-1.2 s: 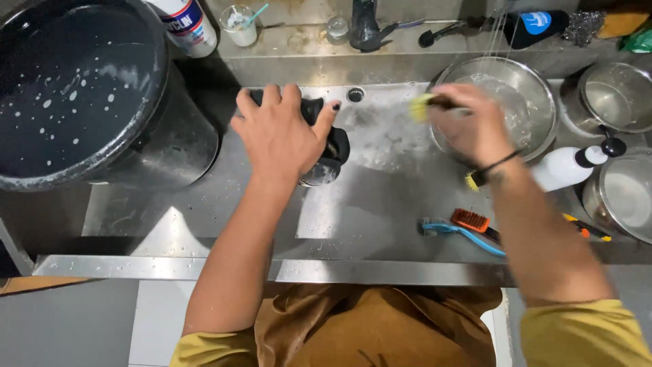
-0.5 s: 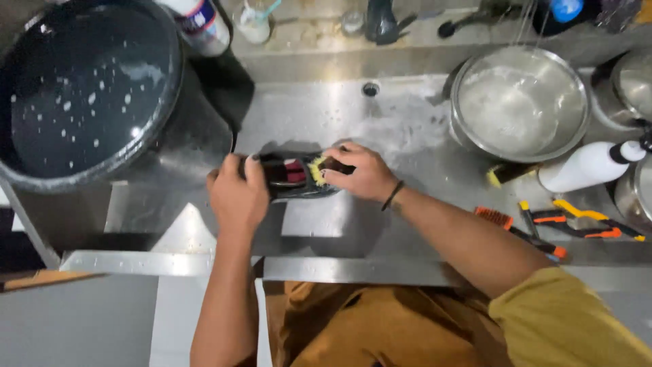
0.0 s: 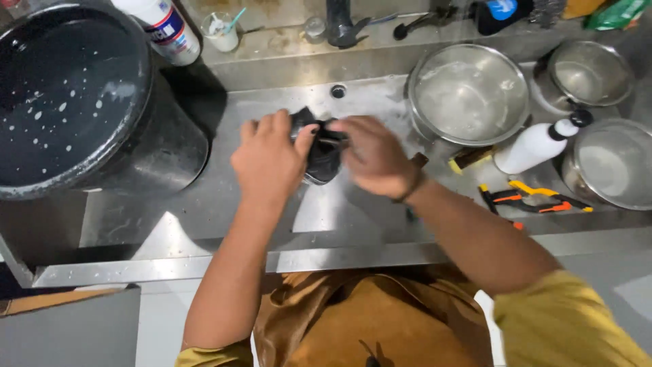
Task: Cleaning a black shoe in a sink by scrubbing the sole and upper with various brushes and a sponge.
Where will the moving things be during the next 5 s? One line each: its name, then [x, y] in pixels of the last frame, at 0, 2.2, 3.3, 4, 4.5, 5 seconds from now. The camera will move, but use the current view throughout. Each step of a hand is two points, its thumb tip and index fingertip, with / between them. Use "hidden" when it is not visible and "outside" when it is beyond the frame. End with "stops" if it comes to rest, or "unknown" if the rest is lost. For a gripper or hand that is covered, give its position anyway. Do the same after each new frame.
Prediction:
black shoe: [318, 148] [265, 79] [304, 162] [307, 158] [314, 161] [317, 166]
white pump bottle: [535, 147] [535, 147] [505, 139] [346, 196] [340, 206] [357, 191]
left hand: [314, 132]/[282, 127] [265, 137]/[292, 134] [297, 177]/[274, 152] [303, 187]/[273, 155] [308, 189]/[288, 167] [311, 194]/[292, 180]

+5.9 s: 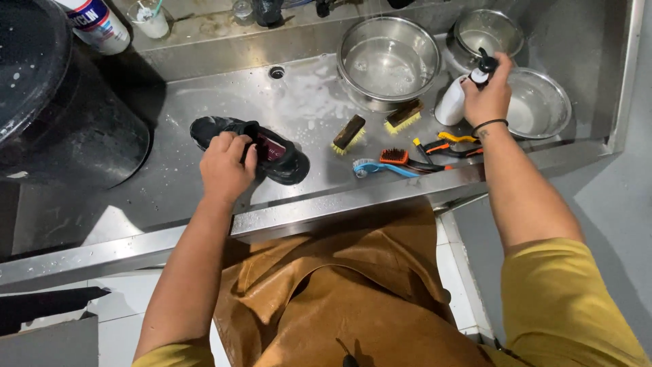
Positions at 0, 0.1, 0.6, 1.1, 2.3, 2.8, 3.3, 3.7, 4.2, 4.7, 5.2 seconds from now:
black shoe: [253, 149] [252, 150] [251, 148] [250, 148] [262, 147] [259, 148] [270, 150] [265, 153] [267, 153] [265, 154] [274, 155]
blue long-handled brush: [385, 168] [385, 168] [370, 165] [327, 120] [369, 56] [275, 137] [278, 139] [281, 141] [284, 143] [284, 138] [283, 131]
left hand: [251, 146]/[249, 142] [251, 147]/[247, 140] [249, 146]/[247, 142] [246, 145]/[249, 138] [236, 178]/[225, 125] [239, 173]/[225, 135] [248, 170]/[235, 132] [252, 173]/[237, 142] [249, 164]/[242, 140] [248, 176]/[243, 135] [252, 179]/[242, 133]
right hand: [466, 82]/[492, 54] [464, 80]/[494, 51] [373, 167]/[373, 159] [337, 128]/[331, 116] [410, 63]/[402, 59] [288, 145]/[289, 148] [295, 141]/[294, 144] [282, 140]/[284, 146] [296, 150]/[303, 155] [289, 156]/[300, 158] [309, 137]/[326, 146]

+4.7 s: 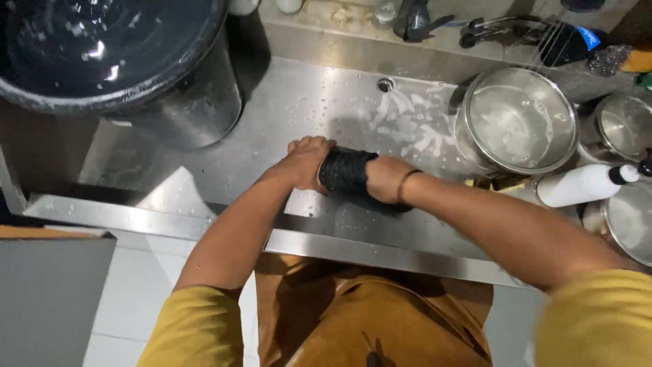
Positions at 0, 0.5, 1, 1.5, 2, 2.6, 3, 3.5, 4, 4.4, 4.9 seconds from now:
black shoe: [349, 171] [358, 175] [350, 176] [359, 179] [355, 174] [354, 173] [356, 165] [378, 175] stops
blue long-handled brush: [387, 173] [391, 170] [390, 176] [389, 182] [381, 183] [387, 178] [392, 175] [501, 137] [382, 134] [365, 149] [377, 139]
left hand: [327, 190]/[334, 144] [329, 193]/[333, 141] [327, 191]/[335, 141] [331, 192]/[337, 141] [331, 190]/[339, 141] [328, 190]/[337, 140] [332, 191]/[328, 142] [348, 183]/[332, 177] [354, 137]/[375, 96] [344, 152]/[360, 97] [346, 155]/[363, 100]
right hand: [375, 184]/[383, 189] [409, 177]/[422, 193] [368, 187]/[378, 195] [411, 181]/[421, 191] [405, 192]/[407, 200] [381, 187]/[393, 193] [412, 181]/[418, 189] [520, 150]/[516, 154] [397, 161]/[388, 164] [385, 165]/[380, 164] [398, 164]/[396, 167]

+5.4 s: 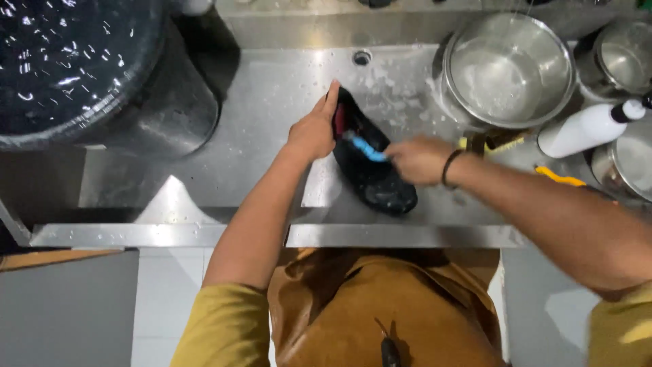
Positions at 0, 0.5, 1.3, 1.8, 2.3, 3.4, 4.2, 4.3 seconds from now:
black shoe: [367, 158] [375, 160] [358, 161] [359, 160] [366, 162] [362, 138] [349, 158] [346, 164]
blue long-handled brush: [370, 151] [455, 92] [361, 150] [348, 128] [370, 132] [389, 156] [375, 187] [373, 192]
left hand: [325, 143]/[335, 83] [342, 136]/[342, 108] [348, 163]/[347, 160] [353, 167]/[347, 166] [355, 164]/[350, 166] [362, 159]/[367, 132] [324, 197]/[333, 137] [326, 199]/[336, 139]
right hand: [387, 159]/[384, 159] [500, 112]/[476, 109] [382, 157]/[382, 164] [372, 149]/[368, 146] [381, 146]/[388, 157] [413, 145]/[401, 146] [370, 182]/[360, 183] [383, 184]/[373, 186]

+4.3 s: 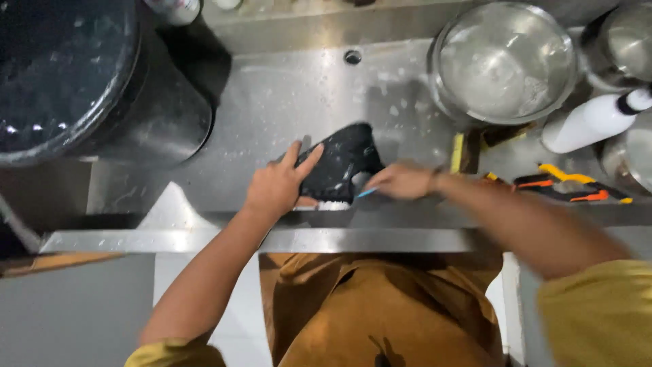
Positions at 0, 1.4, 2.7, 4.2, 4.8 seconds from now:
black shoe: [334, 165] [322, 148] [325, 133] [329, 131] [327, 142]
blue long-handled brush: [367, 192] [356, 155] [355, 130] [360, 131] [417, 125]
left hand: [317, 201]/[323, 141] [300, 152]/[291, 132] [310, 137]/[297, 123] [312, 136]/[300, 118] [306, 158]/[289, 125]
right hand: [377, 184]/[367, 186] [378, 162]/[362, 162] [371, 163]/[372, 159] [374, 141]/[366, 142] [462, 136]/[447, 136]

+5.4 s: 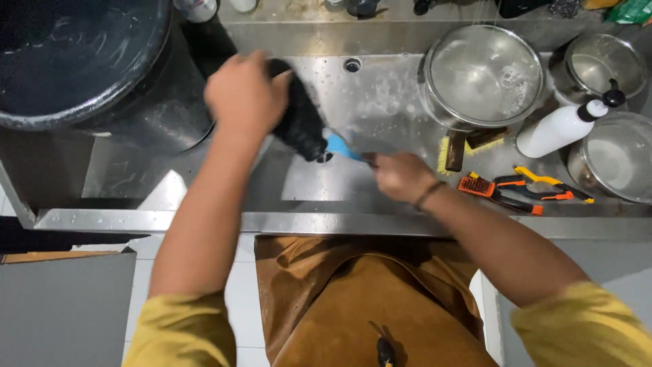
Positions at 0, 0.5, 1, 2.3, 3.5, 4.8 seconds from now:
black shoe: [293, 114] [333, 114] [323, 106] [315, 80] [317, 125] [325, 128]
blue long-handled brush: [345, 150] [348, 146] [351, 142] [482, 69] [338, 140] hidden
left hand: [288, 75]/[265, 73] [347, 49]/[336, 50] [323, 32]/[314, 34] [321, 17]/[290, 12] [317, 73]/[304, 85] [312, 73]/[298, 78]
right hand: [380, 169]/[381, 176] [374, 157]/[365, 158] [376, 163]/[359, 147] [501, 100]/[492, 91] [361, 163]/[349, 163] [349, 153]/[353, 159]

